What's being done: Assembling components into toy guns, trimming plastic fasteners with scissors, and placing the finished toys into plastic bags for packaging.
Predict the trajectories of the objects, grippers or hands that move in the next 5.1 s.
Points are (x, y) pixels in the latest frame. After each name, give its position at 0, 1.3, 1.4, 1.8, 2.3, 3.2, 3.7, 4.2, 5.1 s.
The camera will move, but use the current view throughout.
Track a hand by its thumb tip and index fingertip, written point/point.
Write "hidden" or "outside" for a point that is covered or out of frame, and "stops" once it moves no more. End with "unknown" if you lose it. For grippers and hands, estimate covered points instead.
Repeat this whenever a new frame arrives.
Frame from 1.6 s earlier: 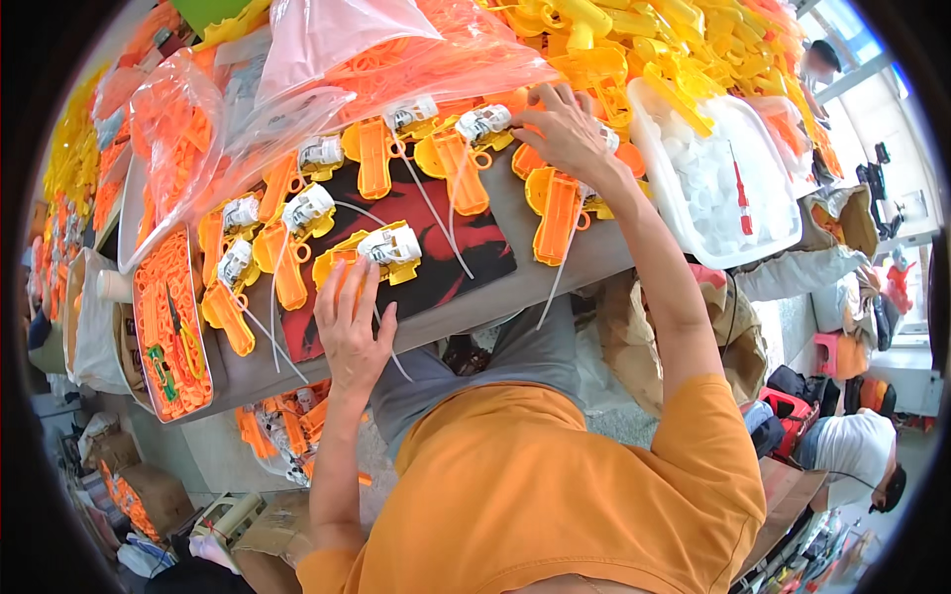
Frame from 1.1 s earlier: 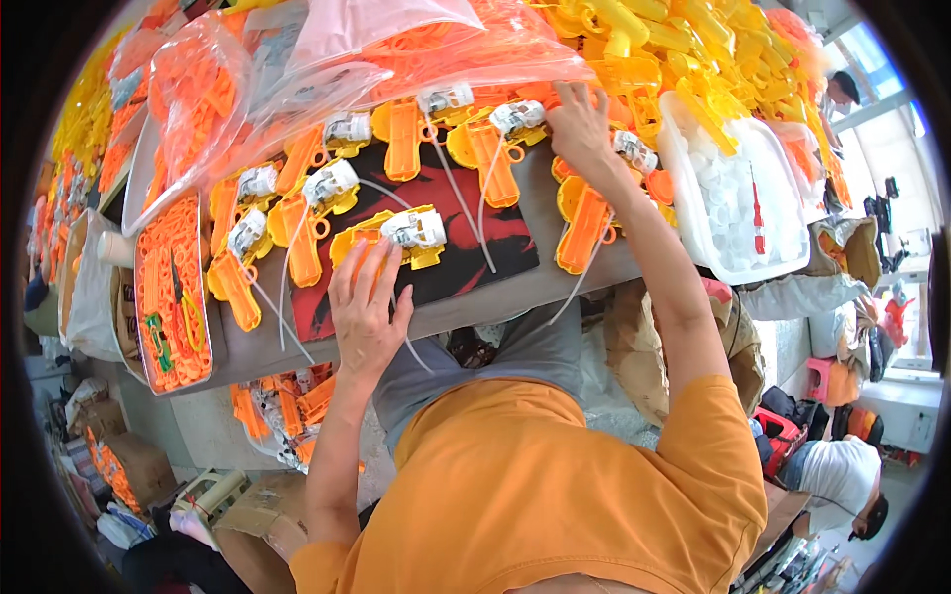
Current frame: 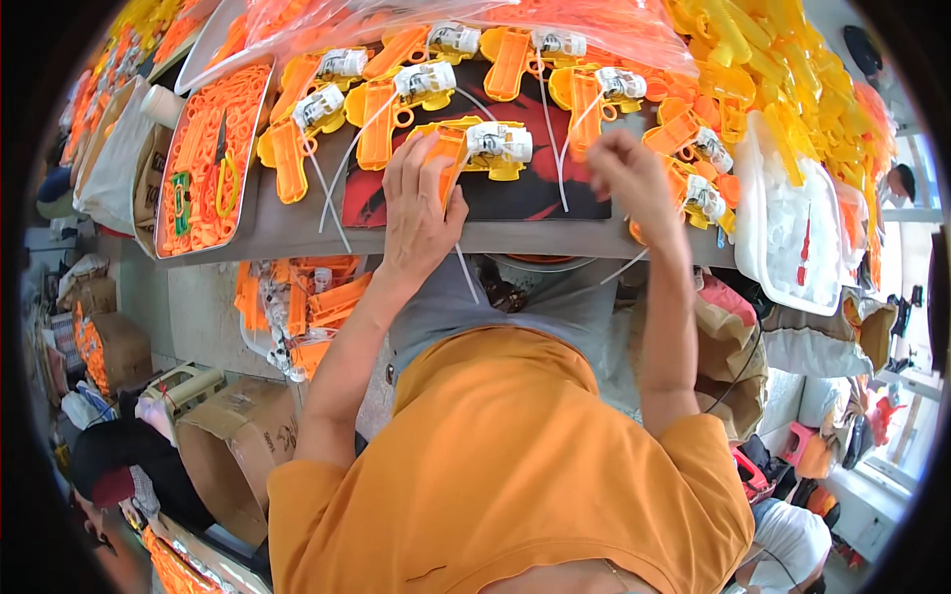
scissors with red and yellow handles: (221, 171) (221, 171) (221, 171) (221, 171) (221, 171) (221, 171) (221, 171) (221, 171) (567, 262)
orange and yellow toy gun: (676, 200) (676, 200) (676, 200) (676, 200) (673, 191) (667, 225) (659, 198) (654, 199) (642, 184)
left hand: (450, 189)/(453, 160) (461, 155)/(448, 138) (468, 153)/(450, 137) (468, 155)/(449, 138) (474, 185)/(468, 133) (478, 204)/(466, 158) (379, 170)/(367, 140) (209, 197)/(203, 195) (537, 299)/(539, 271)
right hand: (589, 152)/(590, 157) (482, 196)/(472, 174) (494, 198)/(475, 174) (488, 197)/(477, 171) (639, 196)/(668, 170) (642, 193)/(655, 167) (637, 168)/(651, 147) (658, 204)/(663, 185) (548, 288)/(548, 263)

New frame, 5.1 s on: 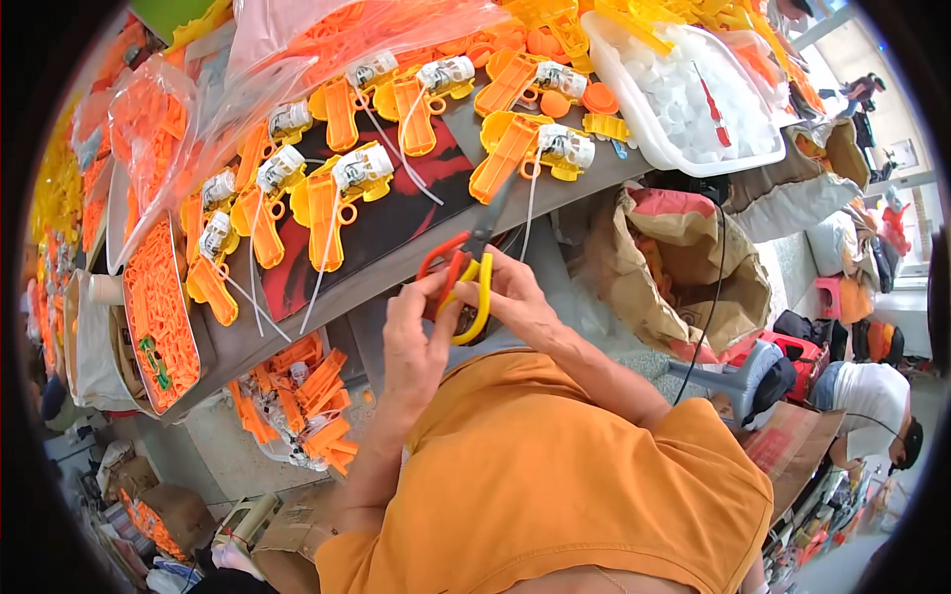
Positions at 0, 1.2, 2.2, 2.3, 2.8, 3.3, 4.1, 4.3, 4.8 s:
scissors with red and yellow handles: (470, 255) (587, 250) (538, 279) (541, 276) (534, 219) (517, 190) (503, 216) (498, 214) (484, 211)
orange and yellow toy gun: (526, 148) (526, 148) (561, 135) stops
left hand: (457, 303)/(446, 277) (519, 189)/(511, 173) (524, 216)/(515, 211) (523, 212)/(514, 209) (501, 139)/(484, 134) (501, 134)/(486, 134) (408, 149)/(388, 146) (413, 141)/(402, 141) (440, 164)/(428, 164)
right hand: (457, 289)/(451, 266) (577, 252)/(555, 276) (533, 272)/(516, 310) (534, 268)/(519, 309) (537, 199)/(497, 245) (519, 165)/(485, 217) (501, 194)/(489, 249) (496, 191)/(480, 248) (477, 187)/(473, 250)

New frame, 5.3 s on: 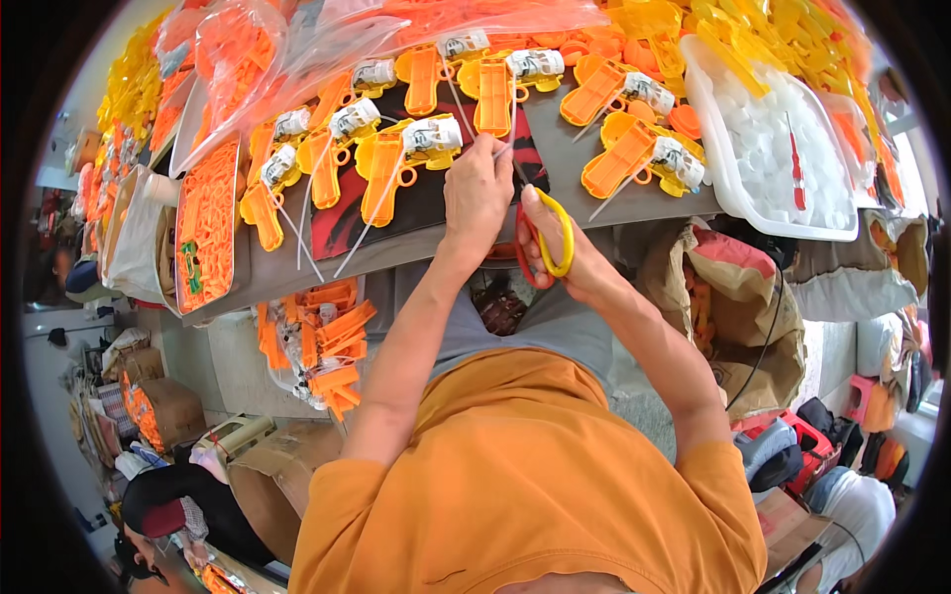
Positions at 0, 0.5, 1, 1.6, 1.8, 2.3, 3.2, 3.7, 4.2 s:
scissors with red and yellow handles: (533, 209) (523, 209) (511, 193) (458, 173) (451, 171) (457, 166) (414, 325) (410, 328) (427, 310)
orange and yellow toy gun: (398, 159) (398, 159) (398, 159) (398, 159) (398, 159) (398, 159) (367, 202) (347, 214) (346, 201)
left hand: (507, 151)/(497, 152) (468, 105)/(436, 108) (460, 119)/(443, 121) (425, 119)/(410, 126) (430, 119)/(412, 125) (398, 114)/(386, 122) (383, 256)/(374, 270) (363, 243)/(357, 254) (368, 218)/(363, 209)
right hand: (533, 183)/(524, 239) (523, 188)/(515, 246) (513, 174)/(505, 232) (457, 136)/(441, 208) (448, 136)/(438, 206) (454, 133)/(452, 194) (398, 316)/(415, 355) (398, 321)/(423, 361) (416, 311)/(429, 342)

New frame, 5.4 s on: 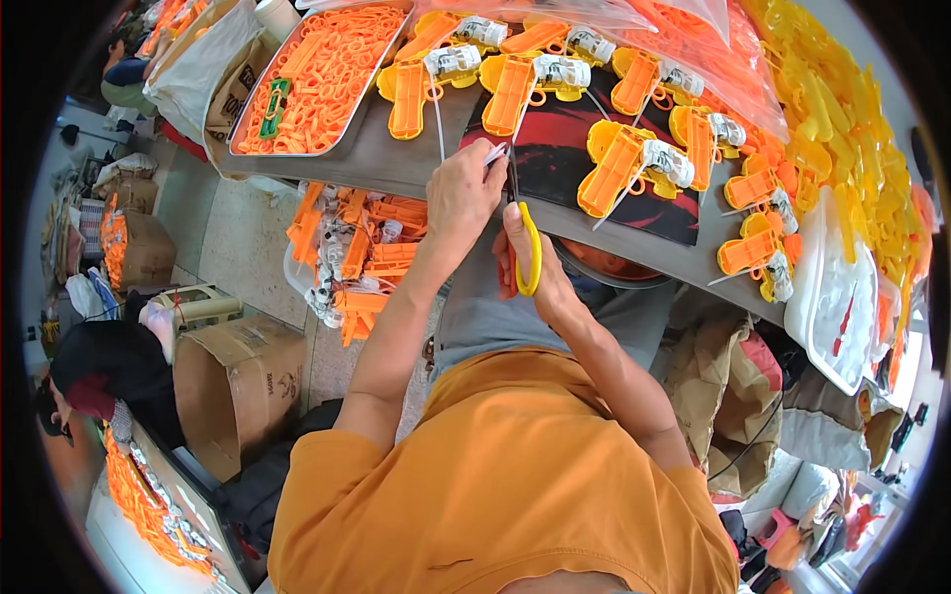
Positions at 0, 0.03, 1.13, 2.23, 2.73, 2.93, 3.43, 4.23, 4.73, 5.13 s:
scissors with red and yellow handles: (517, 223) (517, 223) (453, 218) (486, 227) (600, 173) (628, 198) (656, 224) (493, 209) (511, 147) (500, 134)
orange and yellow toy gun: (632, 163) (632, 163) (632, 163) (632, 163) (654, 153) (662, 156) (669, 169) (664, 179) stops
orange and yellow toy gun: (526, 83) (526, 83) (526, 83) (526, 83) (530, 82) (541, 117) (585, 102) stops
left hand: (503, 161)/(486, 165) (502, 160)/(485, 164) (418, 154)/(409, 159) (399, 317)/(392, 293) (551, 105)/(547, 54) (549, 154)/(563, 99) (577, 97)/(589, 88) (526, 95)/(505, 85) (507, 76)/(498, 74) (505, 79)/(495, 79)
right hand: (519, 202)/(500, 256) (520, 202)/(503, 257) (435, 196)/(439, 256) (466, 231)/(503, 252) (597, 193)/(629, 195) (626, 211)/(652, 222) (646, 228)/(675, 249) (483, 188)/(483, 233) (519, 103)/(474, 154) (507, 90)/(471, 141)

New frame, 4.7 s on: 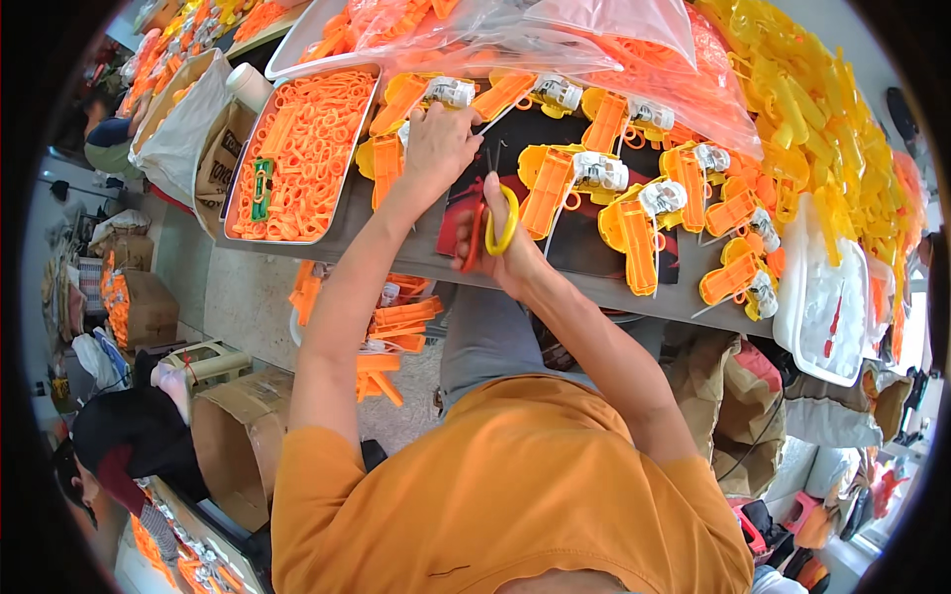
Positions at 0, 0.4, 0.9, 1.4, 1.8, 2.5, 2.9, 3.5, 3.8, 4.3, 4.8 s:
scissors with red and yellow handles: (492, 205) (478, 190) (501, 212) (526, 225) (444, 237) (404, 201) (404, 203) (407, 199) (306, 163) stops
green battery holder: (262, 189) (262, 189) (262, 189) (262, 189) (262, 189) (262, 189) (262, 189) (262, 189) (262, 189) (266, 181) (217, 189)
orange and yellow toy gun: (389, 159) (389, 159) (399, 150) (466, 173) (478, 175) (478, 175) (478, 175) (478, 175) (478, 175) (476, 172) (400, 158)
left hand: (479, 135)/(471, 133) (478, 139)/(468, 138) (422, 137)/(419, 125) (483, 158)/(485, 153) (394, 164)/(383, 168) (385, 161)/(381, 159) (387, 163)/(383, 158) (364, 245)/(363, 231) (401, 402)/(400, 386) (276, 190)/(258, 200) (225, 199)/(210, 195)
right hand: (494, 173)/(457, 226) (481, 158)/(453, 209) (500, 191)/(488, 241) (523, 209)/(509, 252) (441, 213)/(430, 269) (395, 178)/(384, 233) (393, 173)/(382, 229) (389, 173)/(385, 218) (291, 165)/(299, 182) (385, 202)/(399, 147) (474, 187)/(505, 136)

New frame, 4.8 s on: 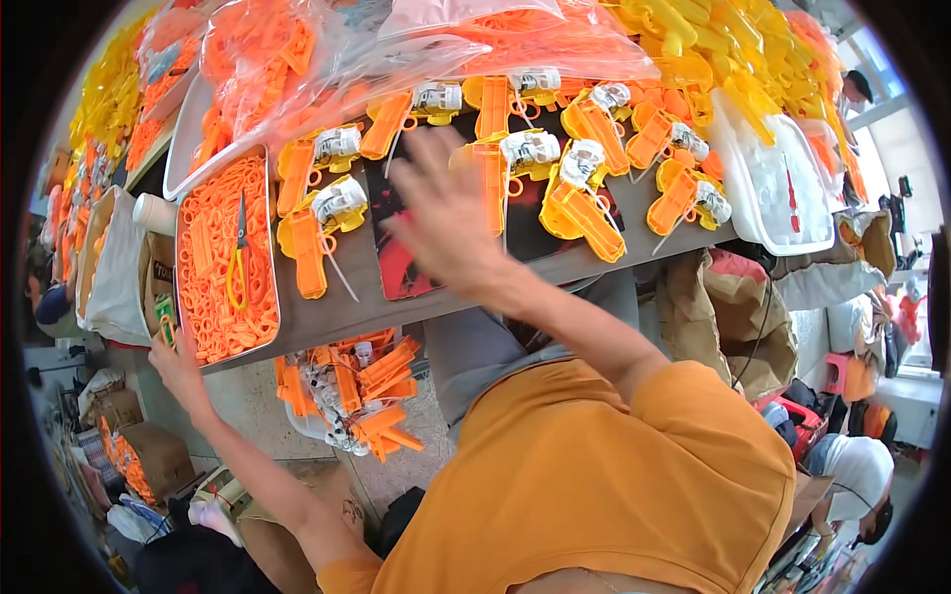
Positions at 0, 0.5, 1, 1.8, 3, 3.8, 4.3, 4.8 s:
green battery holder: (166, 322) (195, 285) (492, 215) (700, 195) (701, 118) (667, 87) (705, 75) (701, 81)
orange and yellow toy gun: (578, 200) (546, 174) (507, 195) stops
orange and yellow toy gun: (502, 166) (454, 179) (427, 166) stops
left hand: (177, 328)/(163, 331) (213, 301)/(197, 292) (498, 246)/(473, 219) (673, 225)/(673, 178) (643, 192)/(629, 166) (631, 145)/(624, 123) (625, 98)/(629, 95) (570, 51)/(558, 39)
right hand: (395, 224)/(404, 162) (471, 193)/(503, 147) (607, 199)/(636, 165) (715, 181)/(711, 164) (701, 108)/(702, 103) (665, 79)/(678, 76) (710, 64)/(712, 65) (707, 68)/(706, 65)

